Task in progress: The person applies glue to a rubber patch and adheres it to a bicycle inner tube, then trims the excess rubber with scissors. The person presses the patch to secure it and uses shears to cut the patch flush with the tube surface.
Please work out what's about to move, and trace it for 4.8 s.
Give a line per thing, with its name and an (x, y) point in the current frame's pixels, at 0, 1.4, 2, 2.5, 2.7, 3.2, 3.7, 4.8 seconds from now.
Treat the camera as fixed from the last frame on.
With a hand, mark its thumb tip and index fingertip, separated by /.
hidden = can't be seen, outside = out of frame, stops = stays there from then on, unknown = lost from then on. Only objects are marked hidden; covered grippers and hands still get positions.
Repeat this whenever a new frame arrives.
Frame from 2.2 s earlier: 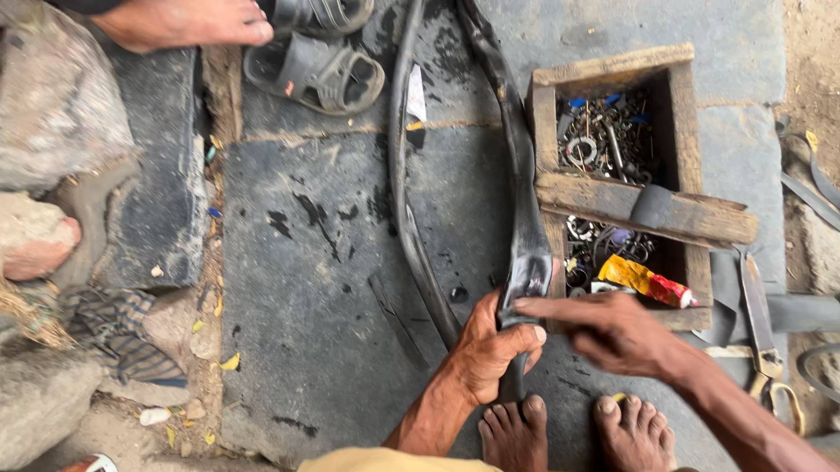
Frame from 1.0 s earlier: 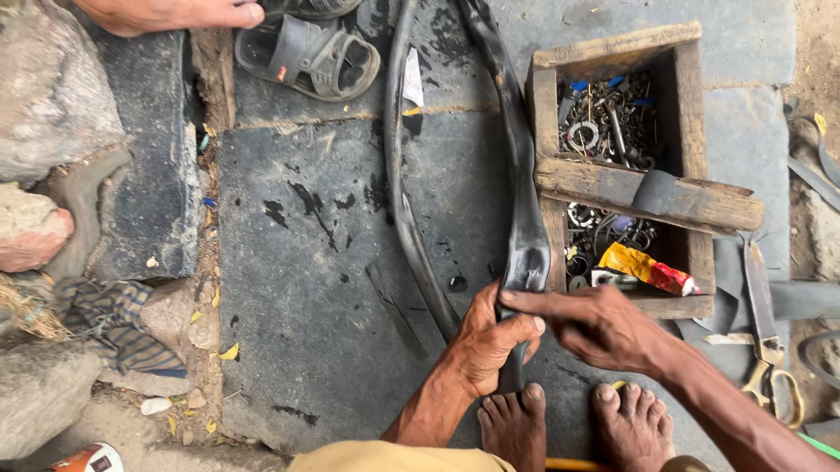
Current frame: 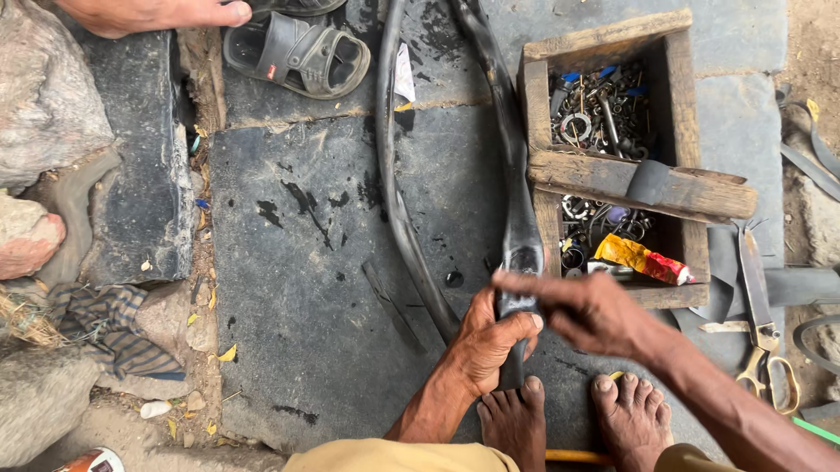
red and yellow glue tube: (642, 260) (642, 260) (642, 260) (642, 260) (642, 260) (642, 260) (642, 260) (678, 252)
left hand: (537, 322)/(538, 298) (514, 313)/(529, 255) (517, 320)/(535, 260) (509, 317)/(523, 281) (510, 314)/(526, 279) (514, 323)/(531, 254) (525, 332)/(516, 298) (471, 307)/(491, 266)
right hand: (560, 305)/(509, 277) (561, 331)/(517, 290) (564, 314)/(525, 277) (580, 288)/(540, 247) (566, 298)/(528, 255) (571, 336)/(526, 294) (647, 268)/(618, 233) (659, 261)/(664, 243)

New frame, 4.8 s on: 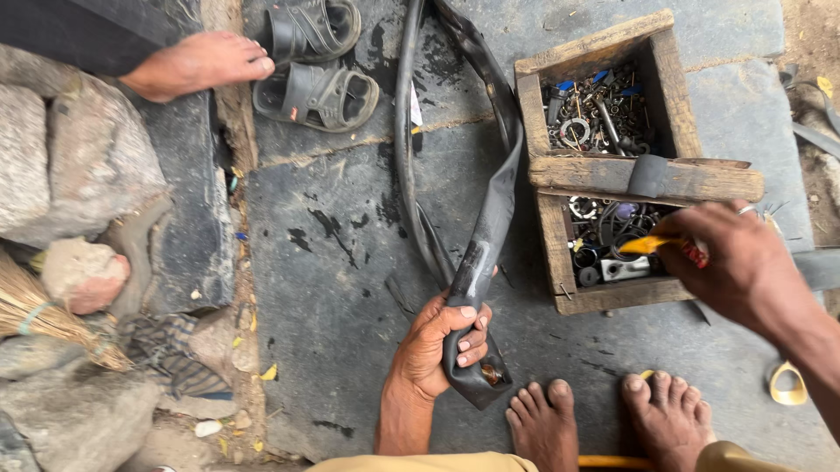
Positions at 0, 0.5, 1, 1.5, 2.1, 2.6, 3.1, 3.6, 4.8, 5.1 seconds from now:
black rubber bicycle inner tube: (497, 203) (511, 214) (511, 205) (512, 206) (512, 205) (511, 206) (509, 208) (515, 210) (523, 210) (529, 221)
red and yellow glue tube: (667, 246) (692, 168) (663, 159) (626, 163) (644, 151) (672, 139) (659, 144) (636, 158) (678, 165) (649, 169)
left hand: (470, 314)/(490, 273) (507, 315)/(514, 277) (512, 307)/(520, 272) (515, 304)/(522, 272) (514, 304)/(523, 271) (514, 304)/(521, 272) (515, 304)/(523, 272) (517, 305)/(525, 274) (529, 313)/(534, 280) (561, 330)/(511, 274)
right hand: (660, 257)/(663, 239) (735, 149)/(762, 138) (727, 135)/(734, 131) (708, 125)/(715, 111) (737, 109)/(720, 114) (760, 116)/(750, 117) (757, 121)/(742, 121) (727, 126)/(727, 117) (755, 105)/(761, 109) (737, 111)/(732, 106)

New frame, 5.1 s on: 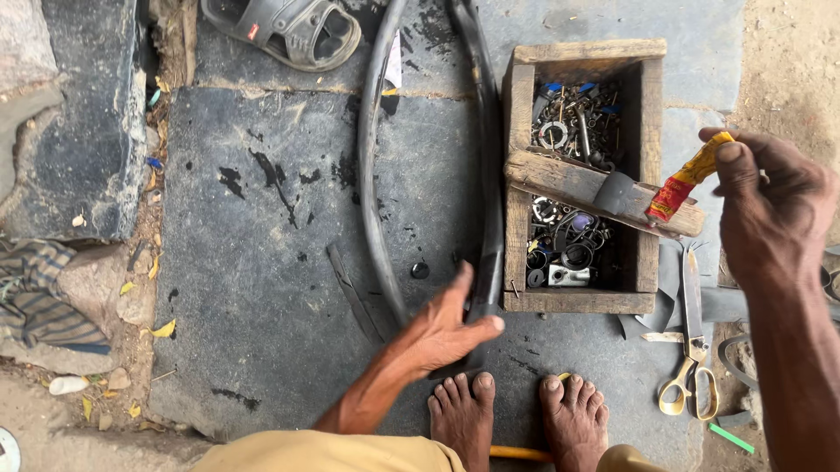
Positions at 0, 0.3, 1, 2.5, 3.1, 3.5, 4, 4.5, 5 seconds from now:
black rubber bicycle inner tube: (493, 210) (488, 160) stops
red and yellow glue tube: (688, 177) (675, 168) (632, 195) (644, 210) (614, 198) (627, 179) (627, 172) (641, 191) (636, 192)
left hand: (507, 322)/(463, 259) (539, 197)/(538, 159) (633, 183)/(631, 174) (652, 154)/(635, 188) (620, 174)/(600, 181) (619, 147)/(646, 143) (632, 149)/(628, 148) (644, 159)/(632, 185) (649, 157)/(633, 178)
right hand: (719, 146)/(711, 141) (716, 152)/(711, 128) (666, 156)/(661, 160) (661, 171)/(673, 174) (641, 178)/(639, 167) (655, 160)/(670, 168) (659, 155)/(664, 143) (665, 163)/(672, 169) (661, 172)/(662, 165)

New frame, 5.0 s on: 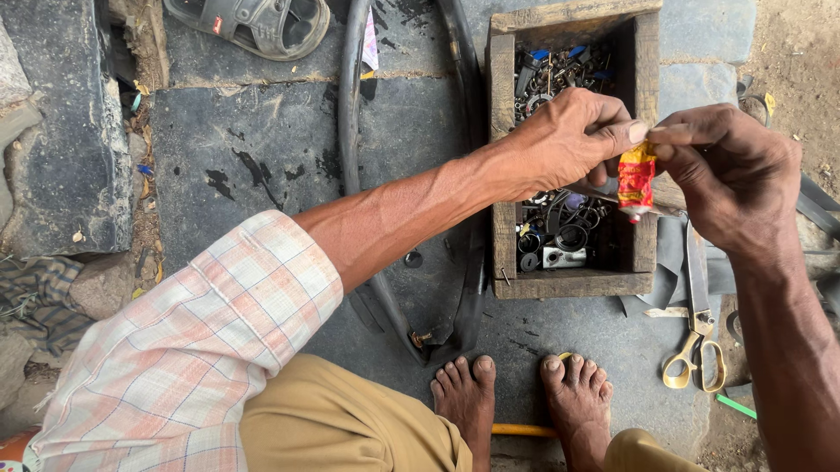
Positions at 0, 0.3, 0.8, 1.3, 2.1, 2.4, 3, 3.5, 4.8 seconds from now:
red and yellow glue tube: (637, 172) (627, 163) (634, 157) (648, 148) (646, 146) (674, 132) (720, 147) (691, 156) (680, 164)
left hand: (649, 132)/(635, 155) (642, 142)/(612, 151) (644, 144)/(649, 123) (639, 126)/(632, 134) (621, 141)/(634, 130) (634, 149)/(609, 144) (607, 173)/(605, 161) (604, 184)/(609, 154) (609, 177)/(617, 140)
right hand: (662, 148)/(663, 140) (650, 152)/(650, 126) (660, 144)/(670, 150) (676, 130)/(685, 127) (659, 130)/(679, 142) (703, 126)/(704, 125) (742, 149)/(750, 140) (703, 155)/(729, 153) (681, 159)/(692, 159)

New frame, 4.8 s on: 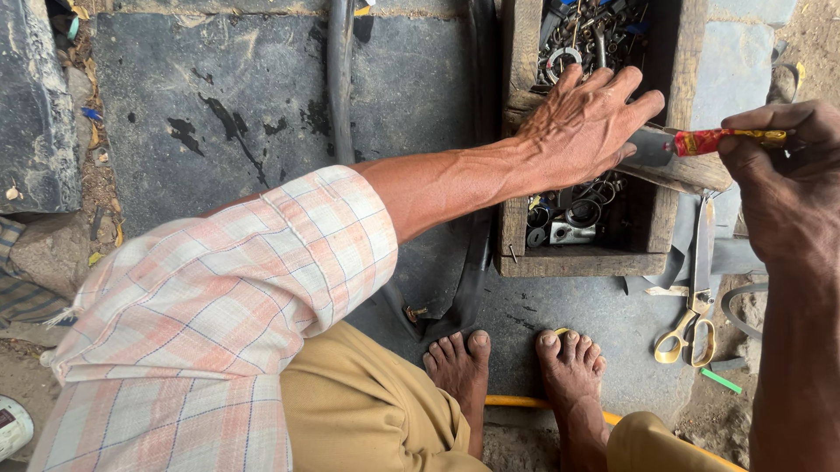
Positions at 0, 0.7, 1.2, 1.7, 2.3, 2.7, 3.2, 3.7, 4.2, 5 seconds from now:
red and yellow glue tube: (724, 139) (699, 140) (701, 154) (747, 152) (777, 135) (750, 168) (738, 177) (721, 186) (712, 185) (699, 166)
left hand: (631, 149)/(648, 108) (633, 150)/(654, 103) (635, 152)/(657, 104) (626, 148)/(659, 97) (777, 138)/(755, 125) (751, 136)/(763, 121) (749, 136)/(762, 117) (736, 145)/(769, 115) (719, 150)/(721, 137) (720, 139)/(695, 136)
right hand: (727, 134)/(740, 134) (705, 135)/(715, 141) (724, 161)/(719, 173) (756, 151)/(771, 146) (780, 141)/(803, 134) (786, 144)/(807, 136) (784, 154)/(788, 145) (770, 160)/(785, 165) (760, 167)/(766, 172) (748, 156)/(758, 123)

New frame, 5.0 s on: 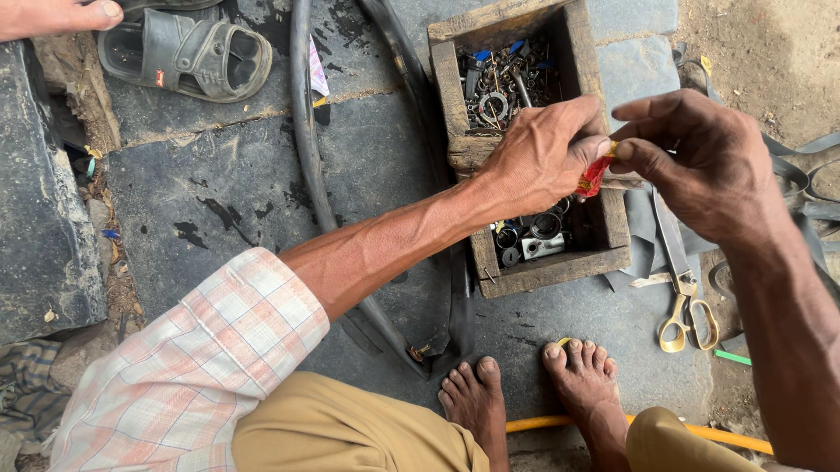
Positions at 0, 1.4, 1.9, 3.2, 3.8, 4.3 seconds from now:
red and yellow glue tube: (597, 168) (607, 142) (626, 140) (617, 141) (645, 142) (656, 150)
left hand: (605, 142)/(586, 144) (599, 110)/(614, 102) (585, 131)/(573, 122) (553, 167)/(552, 162) (555, 162)/(544, 170) (601, 180)/(597, 169)
right hand: (629, 152)/(629, 123) (622, 127)/(633, 129) (642, 148)/(639, 131) (624, 137)/(633, 148) (652, 137)/(653, 140) (662, 142)/(658, 130)

